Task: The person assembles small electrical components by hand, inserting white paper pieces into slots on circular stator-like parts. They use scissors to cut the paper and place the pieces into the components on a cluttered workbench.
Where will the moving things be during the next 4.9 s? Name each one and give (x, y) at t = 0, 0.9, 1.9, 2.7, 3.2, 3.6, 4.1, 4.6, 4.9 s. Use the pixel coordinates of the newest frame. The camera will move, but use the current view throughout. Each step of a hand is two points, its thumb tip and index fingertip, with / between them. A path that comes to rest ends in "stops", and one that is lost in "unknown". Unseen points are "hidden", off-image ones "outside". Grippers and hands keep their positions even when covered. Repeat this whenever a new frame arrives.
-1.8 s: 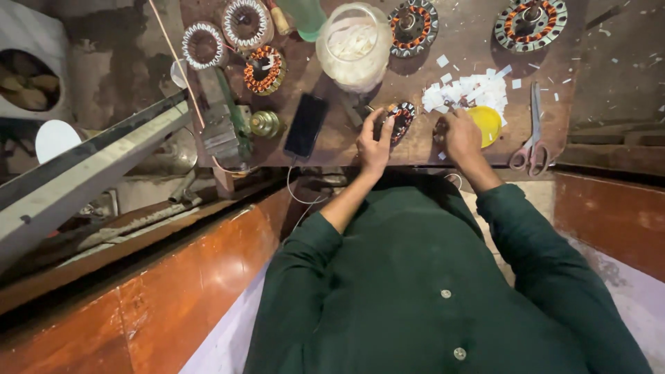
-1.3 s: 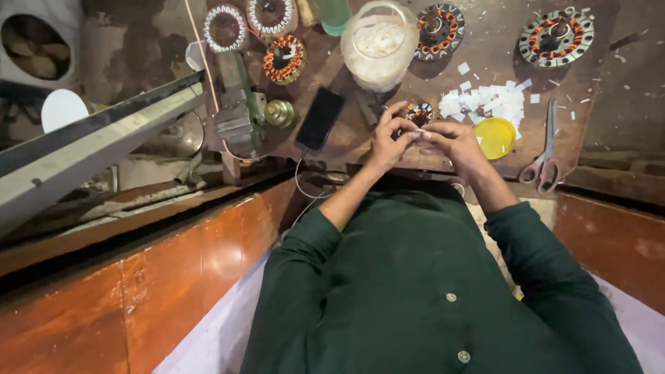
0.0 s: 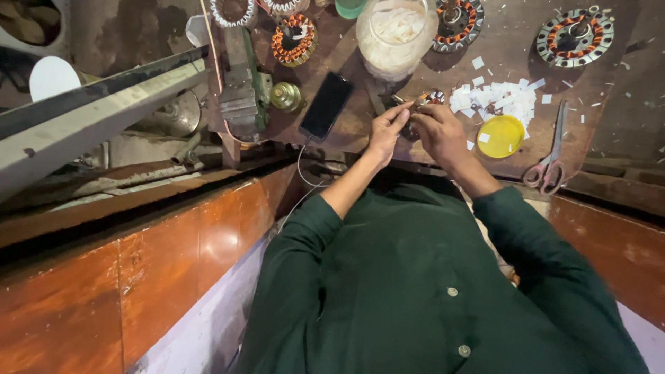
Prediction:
small black stator with copper windings: (421, 110) (421, 126) (415, 126) (422, 124) (426, 119) (419, 123) (416, 123) (417, 121) (424, 120)
small white paper square: hidden hidden hidden hidden (440, 127) (425, 118) hidden hidden hidden
left hand: (408, 110)/(415, 101) (421, 113)/(419, 105) (411, 116)/(420, 108) (416, 116)/(412, 106) (430, 127)/(425, 117) (417, 116)/(423, 117) (406, 116)/(411, 106) (408, 112)/(412, 104) (415, 116)/(411, 104)
right hand: (415, 124)/(416, 116) (456, 140)/(457, 130) (428, 118)/(432, 116) (449, 130)/(450, 121) (443, 132)/(445, 120) (428, 129)/(431, 119) (416, 126)/(419, 122) (423, 122)/(424, 113) (463, 155)/(461, 145)

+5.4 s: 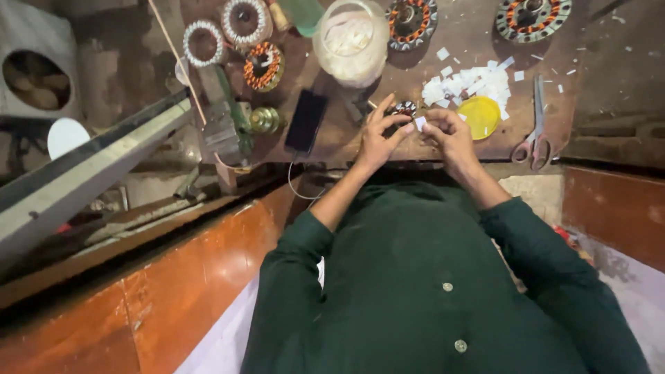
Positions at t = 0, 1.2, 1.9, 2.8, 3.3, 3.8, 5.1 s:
small black stator with copper windings: (398, 118) (391, 124) (391, 123) (400, 122) (395, 120) (387, 122) (381, 123)
bunch of white paper squares: hidden hidden hidden hidden (376, 19) (487, 111) (484, 120)
left hand: (406, 126)/(403, 116) (382, 117)/(387, 105) (386, 117)/(383, 107) (384, 120)/(384, 107) (383, 113)/(385, 103) (386, 133)/(374, 112) (472, 135)/(475, 123)
right hand: (424, 129)/(426, 120) (393, 114)/(396, 110) (413, 116)/(414, 109) (349, 37)/(350, 38) (379, 25)/(373, 12) (484, 110)/(488, 112) (498, 134)/(502, 109)

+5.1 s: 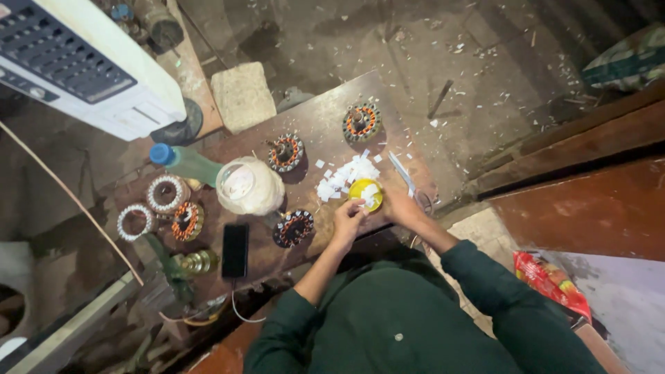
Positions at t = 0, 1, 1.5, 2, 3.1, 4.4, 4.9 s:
scissors with pinkish handles: (409, 183) (412, 188) (412, 186) (381, 227) (371, 243) (410, 216) (399, 218)
small white paper square: hidden hidden hidden (362, 200) (346, 215) (338, 208) (338, 208)
left hand: (367, 210)/(367, 200) (382, 193)/(375, 181) (375, 185)/(370, 176) (360, 202)/(361, 195) (343, 215)/(343, 209) (378, 195)/(377, 190) (370, 194)/(369, 186)
right hand: (385, 202)/(377, 184) (418, 214)/(423, 201) (417, 209)/(423, 184) (381, 252)/(379, 213) (369, 264)/(369, 229) (399, 240)/(409, 217) (391, 242)/(399, 220)

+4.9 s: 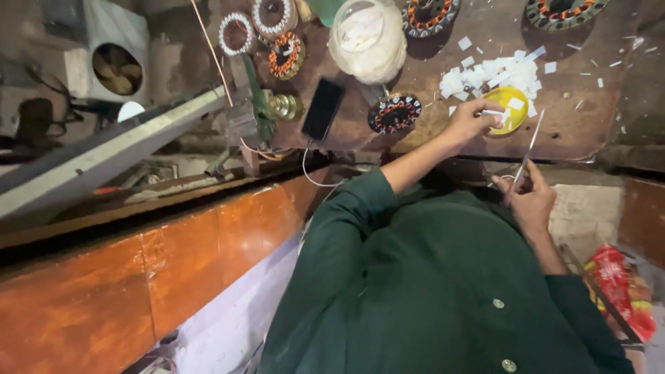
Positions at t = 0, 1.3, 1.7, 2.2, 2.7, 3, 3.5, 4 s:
scissors with pinkish handles: (526, 159) (479, 151) (488, 152) (474, 154) (472, 160) (486, 156) (476, 160) (477, 152)
small white paper piece: (492, 112) (467, 126) (449, 123) (458, 128) (458, 127) (444, 120) (462, 123) (466, 123)
left hand: (508, 112)/(512, 101) (465, 130)/(470, 121) (451, 121)/(455, 111) (459, 130)/(463, 123) (459, 132)/(462, 125) (449, 116)/(454, 105) (456, 123)/(460, 116) (460, 128)/(463, 119)
right hand: (495, 180)/(520, 158) (455, 179)/(477, 142) (464, 177)/(486, 153) (449, 186)/(475, 142) (450, 185)/(469, 150) (461, 180)/(483, 155) (451, 188)/(477, 154) (445, 182)/(476, 139)

